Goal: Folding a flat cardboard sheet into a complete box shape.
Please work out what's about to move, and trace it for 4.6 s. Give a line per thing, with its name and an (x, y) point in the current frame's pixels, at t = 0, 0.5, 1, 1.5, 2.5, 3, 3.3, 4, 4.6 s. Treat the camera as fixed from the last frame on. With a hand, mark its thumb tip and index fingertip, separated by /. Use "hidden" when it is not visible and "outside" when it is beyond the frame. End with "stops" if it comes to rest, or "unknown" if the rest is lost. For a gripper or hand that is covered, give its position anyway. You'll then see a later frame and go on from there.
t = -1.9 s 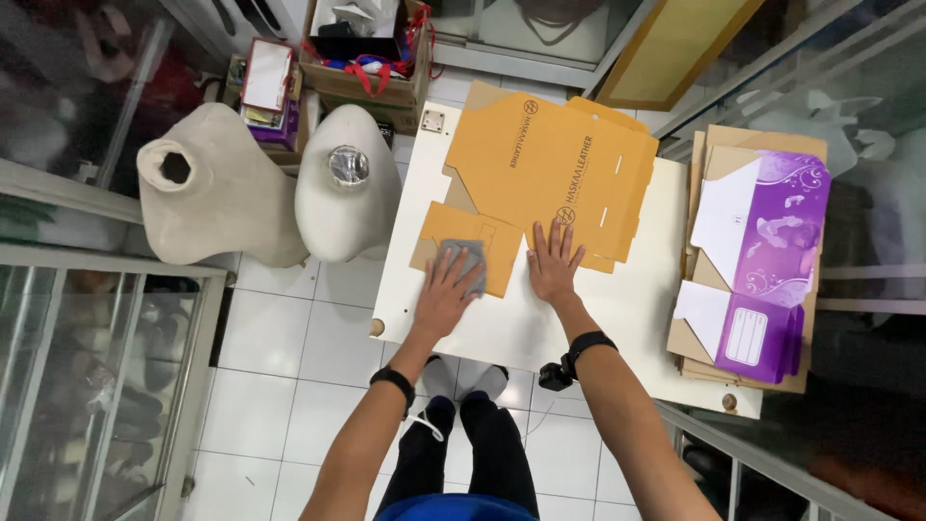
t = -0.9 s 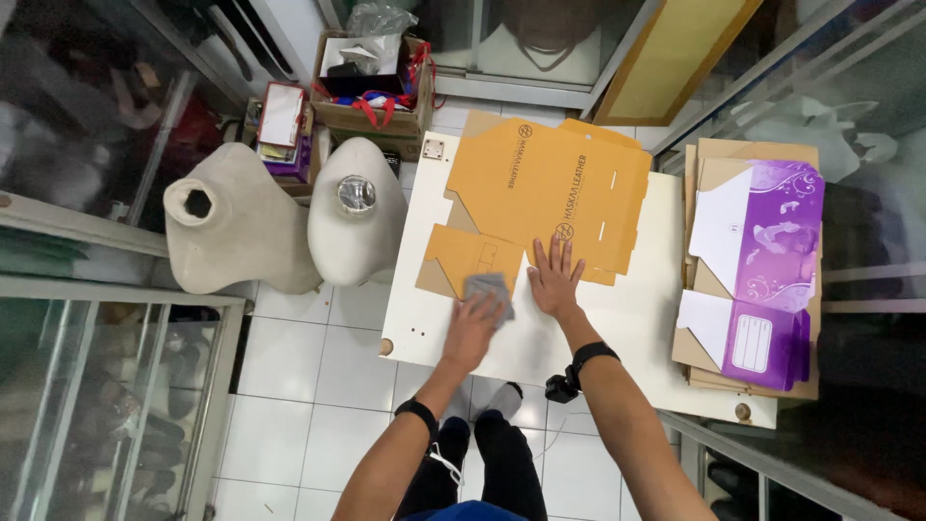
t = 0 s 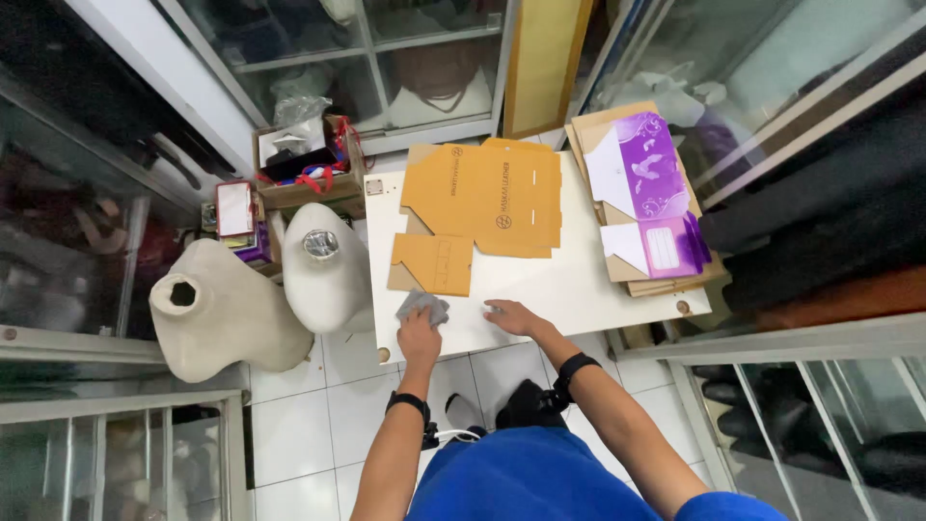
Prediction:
orange cardboard box sheet: (475, 207) (475, 207) (475, 207) (469, 215) (470, 198) (474, 188) (489, 177) (491, 210) (495, 217)
gray cloth: (422, 307) (531, 284) (562, 287) (555, 298) stops
left hand: (434, 328)/(426, 304) (537, 321)/(534, 289) (520, 301)/(519, 280) (444, 289)/(417, 269) (444, 288)/(426, 263) (442, 240)/(432, 218) (466, 217)/(471, 200) (477, 250)/(486, 247) (467, 235)/(437, 217)
right hand: (486, 315)/(487, 303) (530, 303)/(533, 289) (546, 283)/(552, 269) (531, 259)/(547, 240) (458, 259)/(471, 257) (466, 238)/(476, 231) (494, 204)/(498, 190) (504, 239)/(500, 227) (499, 234)/(502, 205)

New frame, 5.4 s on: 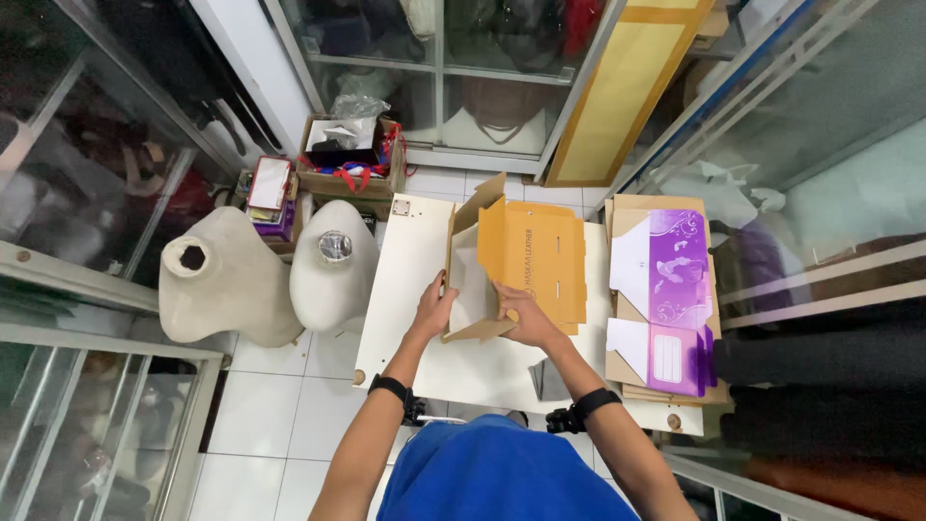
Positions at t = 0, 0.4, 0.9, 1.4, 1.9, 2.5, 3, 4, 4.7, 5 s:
orange cardboard box sheet: (509, 265) (516, 272) (507, 270) (510, 275) (513, 281) stops
left hand: (457, 289)/(441, 270) (461, 283)/(444, 263) (493, 287)/(437, 264) (479, 280)/(437, 271) (485, 292)/(443, 284) (482, 297)/(443, 291) (484, 298)/(441, 290) (485, 292)/(446, 259) (481, 290)/(456, 249) (481, 289)/(454, 248)
right hand: (491, 330)/(498, 319) (489, 347)/(512, 334) (487, 352)/(503, 338) (491, 318)/(496, 305) (501, 309)/(516, 312) (501, 307)/(506, 316) (500, 304)/(516, 305) (502, 281)/(514, 275) (494, 263)/(504, 256) (507, 265)/(519, 251)

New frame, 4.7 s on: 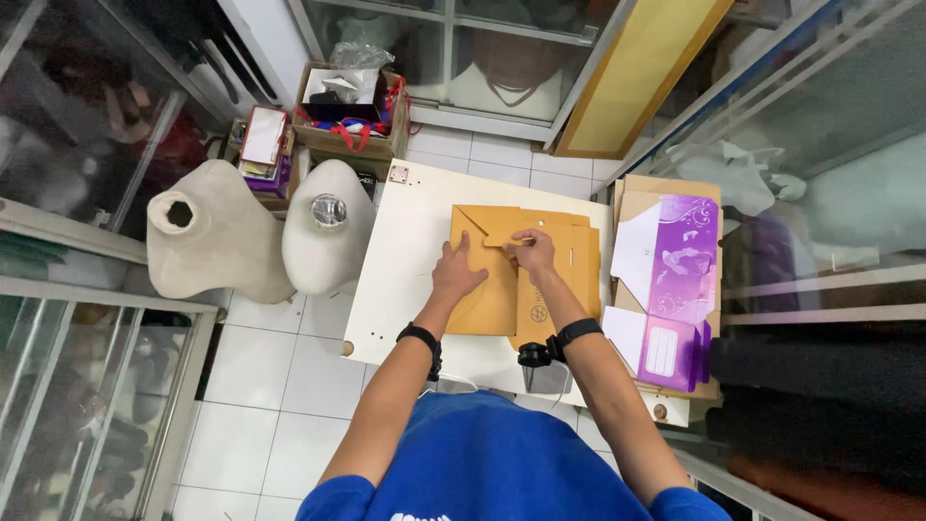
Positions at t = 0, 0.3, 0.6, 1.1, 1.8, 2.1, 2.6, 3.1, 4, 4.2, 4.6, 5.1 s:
orange cardboard box sheet: (514, 272) (516, 271) (515, 270) (516, 271) (516, 278) (516, 266) (540, 228) (550, 227) (540, 221) (528, 211) (528, 235) (514, 246)
left hand: (486, 276)/(463, 231) (486, 274)/(462, 230) (487, 273)/(462, 229) (488, 276)/(455, 228) (489, 283)/(439, 242) (496, 276)/(442, 241) (490, 250)/(468, 211) (492, 244)/(485, 204) (488, 230)/(477, 206) (496, 242)/(479, 209) (499, 262)/(499, 253) (491, 291)/(486, 271)
right hand: (502, 247)/(513, 241) (515, 250)/(529, 236) (496, 240)/(501, 236) (493, 246)/(515, 236) (507, 279)/(524, 266) (511, 278)/(512, 255) (556, 228)/(570, 207) (570, 213)/(568, 222) (568, 231)/(570, 204) (557, 238)/(565, 216) (552, 248)/(563, 251) (547, 292)/(569, 271)

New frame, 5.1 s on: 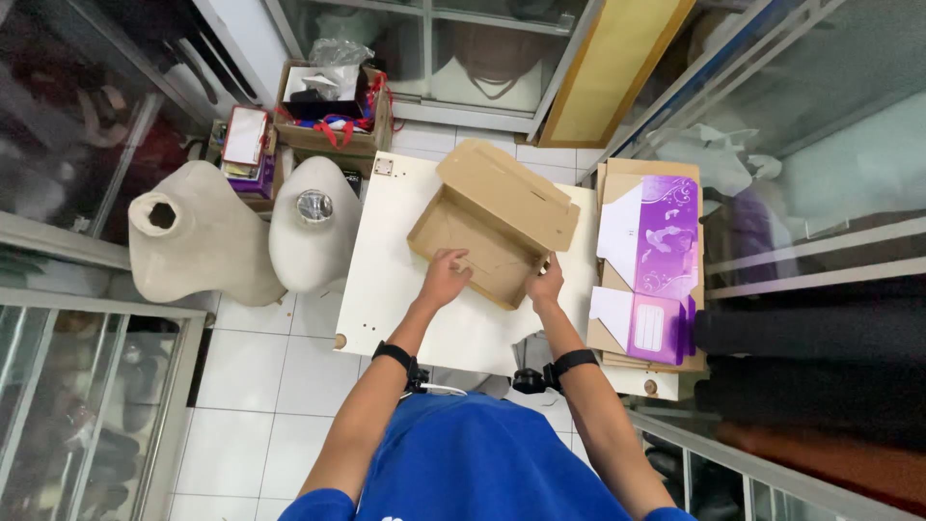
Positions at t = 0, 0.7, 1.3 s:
orange cardboard box sheet: (495, 227) (476, 238) (469, 228)
left hand: (473, 272)/(468, 252) (409, 276)/(408, 256) (416, 258)/(403, 230)
right hand: (529, 272)/(550, 250) (517, 285)/(543, 244) (509, 274)/(532, 242)

